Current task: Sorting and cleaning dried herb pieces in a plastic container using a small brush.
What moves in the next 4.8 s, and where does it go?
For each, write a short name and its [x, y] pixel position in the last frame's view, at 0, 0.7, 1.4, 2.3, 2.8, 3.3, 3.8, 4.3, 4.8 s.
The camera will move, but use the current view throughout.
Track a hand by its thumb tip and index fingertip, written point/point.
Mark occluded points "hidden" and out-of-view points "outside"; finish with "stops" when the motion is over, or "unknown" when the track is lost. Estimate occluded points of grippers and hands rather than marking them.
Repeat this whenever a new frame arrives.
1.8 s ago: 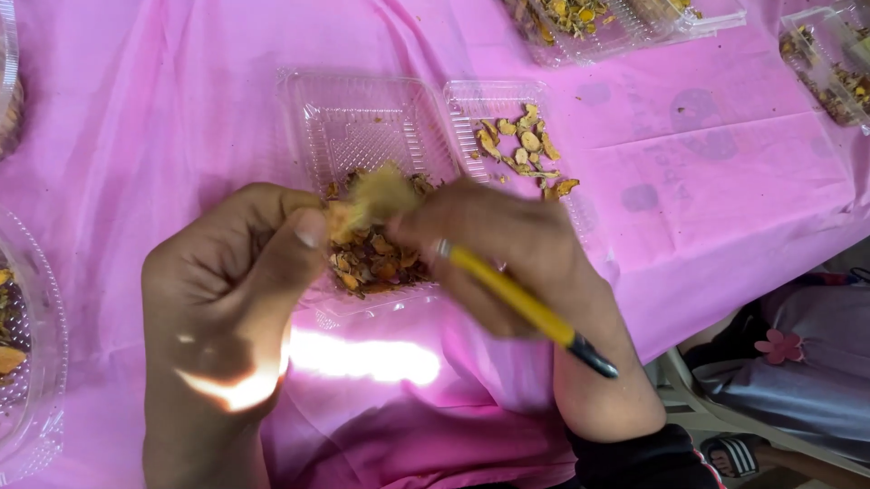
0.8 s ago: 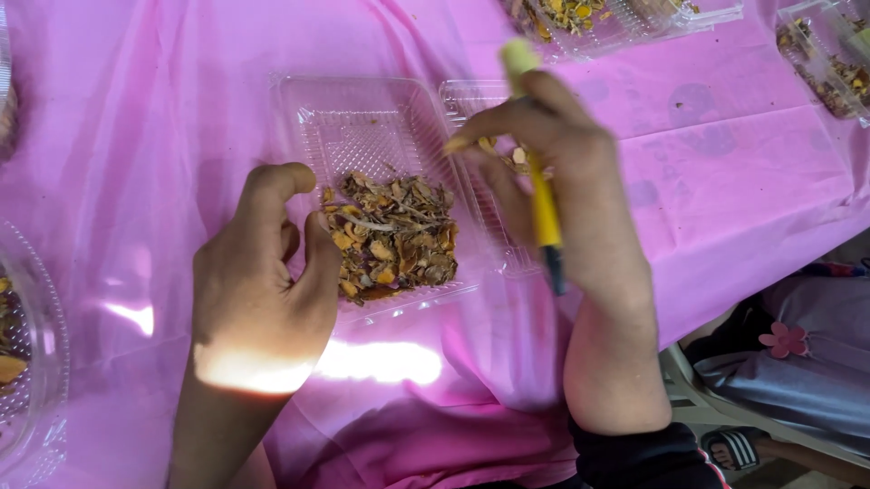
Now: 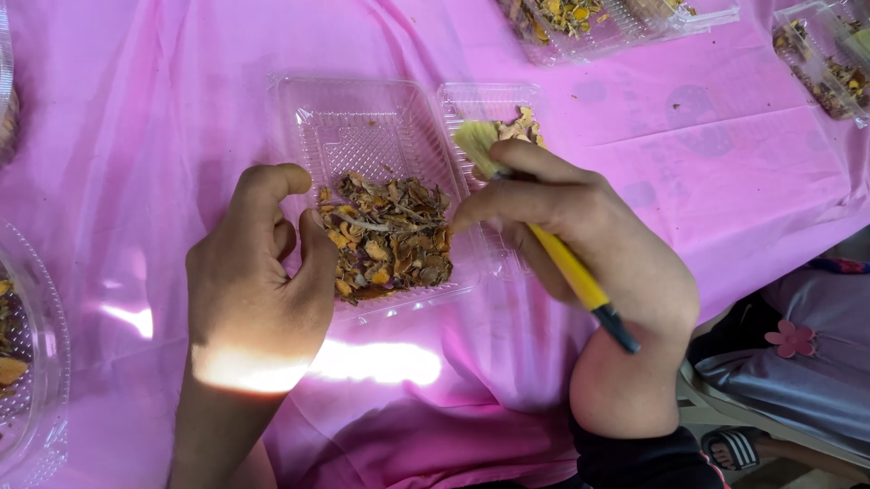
yellow-handled paintbrush: [544, 236] [525, 231] [483, 329] [461, 264] [510, 260] [487, 270] [563, 198] [552, 237] [488, 243]
small pale orange herb sliver: hidden [410, 225] hidden [373, 259] [358, 216] [336, 220] hidden hidden hidden
left hand: [306, 223]/[309, 196] [347, 233]/[355, 219] [339, 250]/[346, 245] [348, 271]/[359, 283] [339, 242]/[356, 248] [328, 232]/[352, 226] [344, 230]/[357, 228] [317, 223]/[332, 205] [321, 227]/[334, 206]
right hand: [506, 204]/[453, 232] [421, 217]/[428, 213] [399, 307]/[426, 345] [399, 269]/[394, 232] [453, 252]/[466, 189] [434, 244]/[427, 230] [478, 172]/[483, 171] [469, 244]/[460, 223] [499, 244]/[455, 239]

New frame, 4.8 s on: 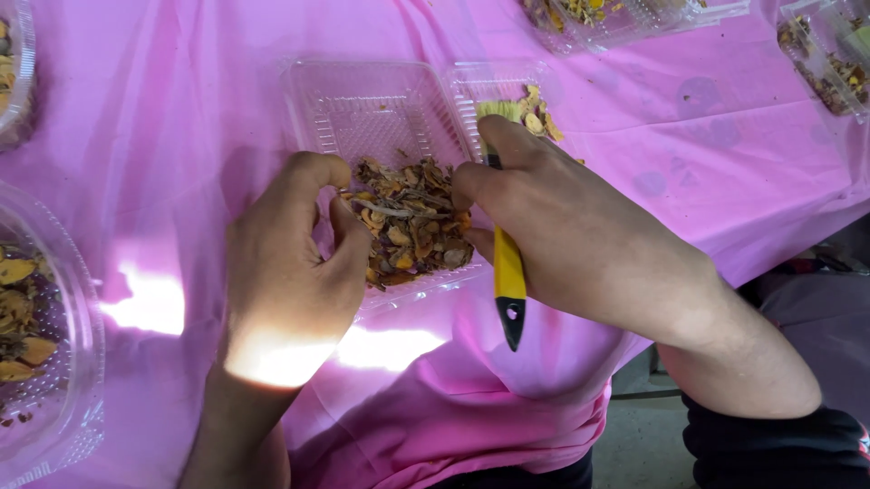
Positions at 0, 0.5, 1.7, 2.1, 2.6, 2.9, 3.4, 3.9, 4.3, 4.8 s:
yellow-handled paintbrush: [504, 228] [512, 216] [478, 307] [492, 328] [505, 287] [473, 312] [511, 302] [457, 235] [493, 227] [490, 241]
orange dried herb slice: hidden [408, 200] hidden [339, 194] [340, 194] [340, 193] [340, 192] [374, 221] [401, 216] [396, 215]
left hand: [339, 211]/[352, 190] [370, 216]/[382, 202] [335, 220]/[341, 225] [333, 222]/[331, 241] [342, 228]/[344, 229] [336, 226]/[341, 232] [334, 211]/[334, 235] [349, 233]/[352, 259] [370, 230]/[386, 217] [380, 232]/[387, 234]
right hand: [515, 230]/[472, 225] [412, 212]/[411, 167] [442, 253]/[469, 302] [418, 276]/[414, 264] [459, 250]/[458, 227] [429, 279]/[431, 241] [453, 242]/[438, 244] [407, 222]/[397, 196] [427, 211]/[415, 194] [430, 216]/[422, 185]

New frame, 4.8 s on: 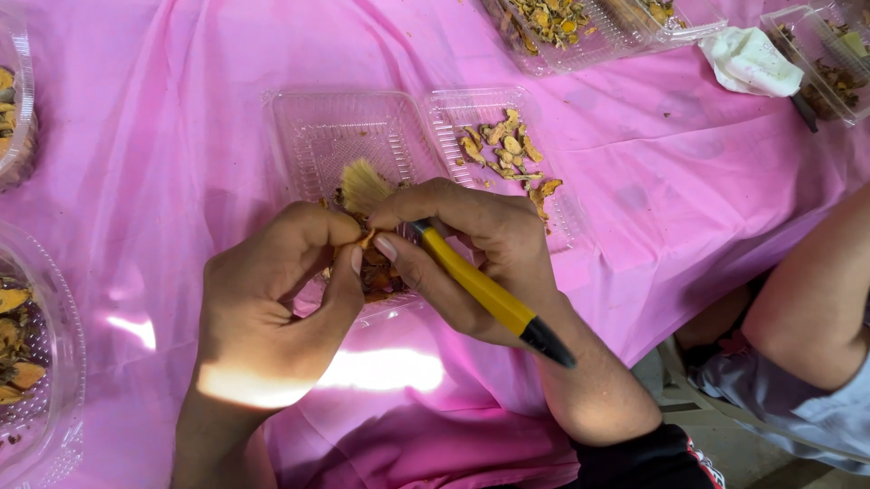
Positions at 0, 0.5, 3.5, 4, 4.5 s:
yellow-handled paintbrush: [453, 261] [452, 295] hidden hidden [528, 267]
orange dried herb slice: [366, 238] [320, 214] hidden hidden hidden
left hand: [354, 254]/[359, 256] [317, 232]/[328, 231] [182, 351]/[198, 350] unknown
right hand: [395, 239]/[386, 211] [412, 278]/[404, 248] unknown

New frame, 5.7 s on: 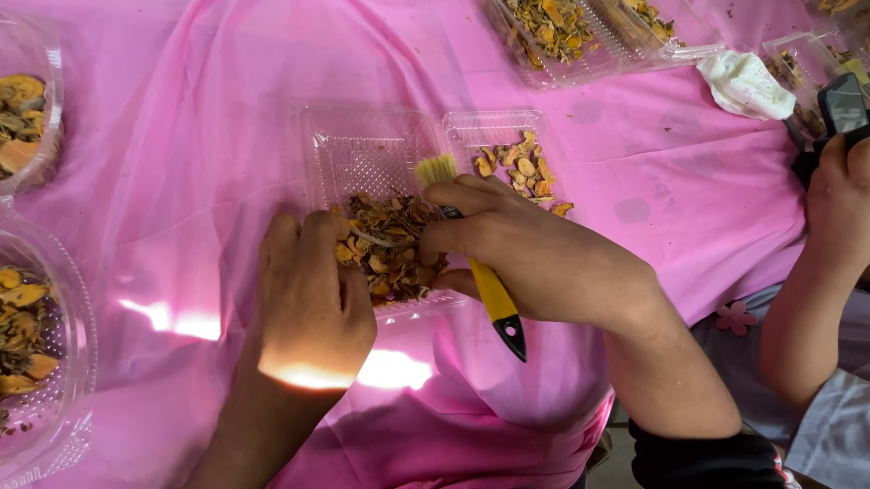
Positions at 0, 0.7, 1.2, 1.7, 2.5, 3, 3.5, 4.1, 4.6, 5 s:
yellow-handled paintbrush: [474, 258] [521, 245] [524, 251] [495, 258] [526, 305] [487, 306] [471, 295] [437, 313] [487, 299] [445, 261]
round tan and orange herb slice: hidden [420, 234] [426, 226] [408, 232] [390, 244] [370, 231] [359, 225] [357, 219] [361, 222] [371, 234]
left hand: [334, 275]/[343, 235] [385, 260]/[391, 261] [408, 231]/[427, 245] [395, 233]/[419, 251] [372, 265]/[375, 256] [357, 249]/[364, 248] [353, 251]/[350, 257] [346, 239]/[354, 236] [348, 244]/[361, 237] [355, 258]/[363, 264]
right hand: [428, 287]/[436, 277] [442, 243]/[440, 225] [448, 228]/[451, 227] [429, 216]/[430, 232] [509, 275]/[474, 268] [436, 285]/[440, 266] [429, 266]/[422, 251] [405, 285]/[416, 300] [441, 278]/[456, 246] [400, 245]/[394, 221]

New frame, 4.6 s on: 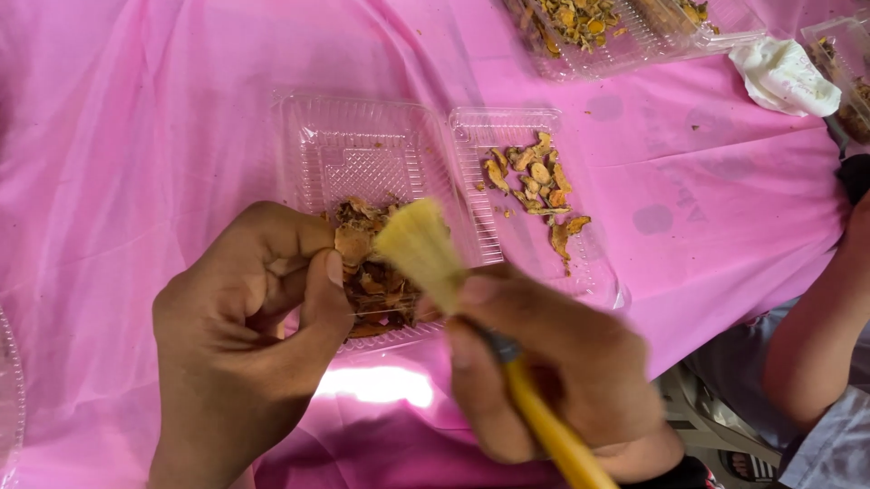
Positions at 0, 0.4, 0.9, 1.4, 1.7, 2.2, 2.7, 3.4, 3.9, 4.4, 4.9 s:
yellow-handled paintbrush: [507, 357] [454, 301] [494, 294] [519, 328] [492, 346] [535, 276] [631, 198] [370, 249] [488, 249] [489, 263] [478, 268]
round tan and orange herb slice: [352, 244] [364, 264] [398, 285] [350, 257] [345, 252] [354, 250] [561, 176] hidden hidden hidden hidden
left hand: [336, 271]/[353, 264] [345, 288]/[355, 298] [382, 308]/[392, 302] [337, 281]/[329, 304] [334, 271]/[335, 290] [338, 278]/[346, 281] [304, 225]/[316, 194] [290, 228]/[313, 202] [339, 254]/[353, 234] [370, 261]/[381, 248] [367, 256]/[382, 254]
right hand: [450, 326]/[470, 289] [399, 279]/[392, 254] [413, 283]/[399, 259] [437, 270]/[441, 289] [454, 342]/[462, 298] [476, 255]/[437, 234] [558, 170]/[555, 163] [343, 267]/[327, 255] [387, 257]/[381, 213] [401, 256]/[394, 222] [396, 239]/[394, 217]

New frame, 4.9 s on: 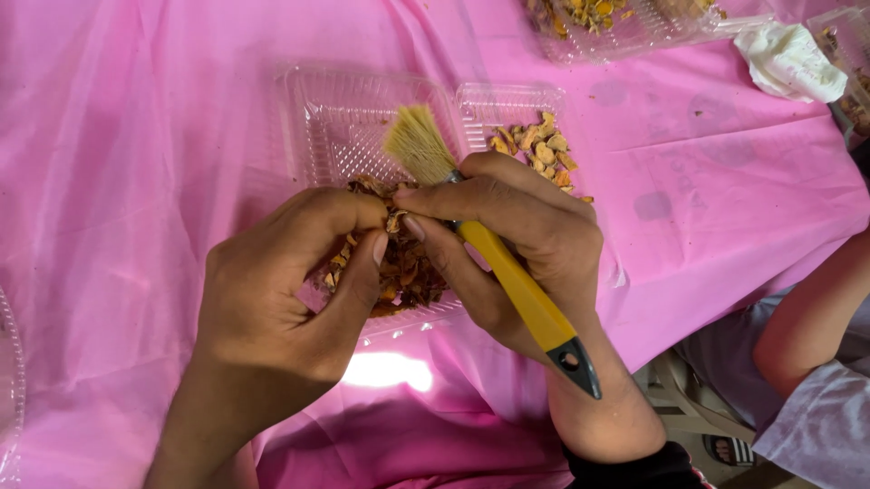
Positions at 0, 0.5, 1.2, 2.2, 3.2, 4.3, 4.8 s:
yellow-handled paintbrush: [489, 249] [495, 296] [462, 339] [455, 280] [487, 255] [508, 235] [545, 282]
small curled brown herb piece: [394, 220] [351, 208] hidden [379, 265] hidden hidden hidden
small orange herb chip: hidden hidden hidden hidden hidden [408, 246] [373, 234]
left hand: [376, 236]/[391, 233] [343, 228]/[347, 264] [334, 228]/[335, 264] [359, 273]/[345, 310] [353, 240]/[366, 235] [393, 266]/[393, 275] [361, 252]/[357, 276]
right hand: [406, 218]/[404, 195] [428, 259]/[440, 203] [409, 300]/[412, 269] [399, 269]/[395, 231] [427, 254]/[399, 248] [416, 237]/[409, 229] [476, 268]/[479, 216]

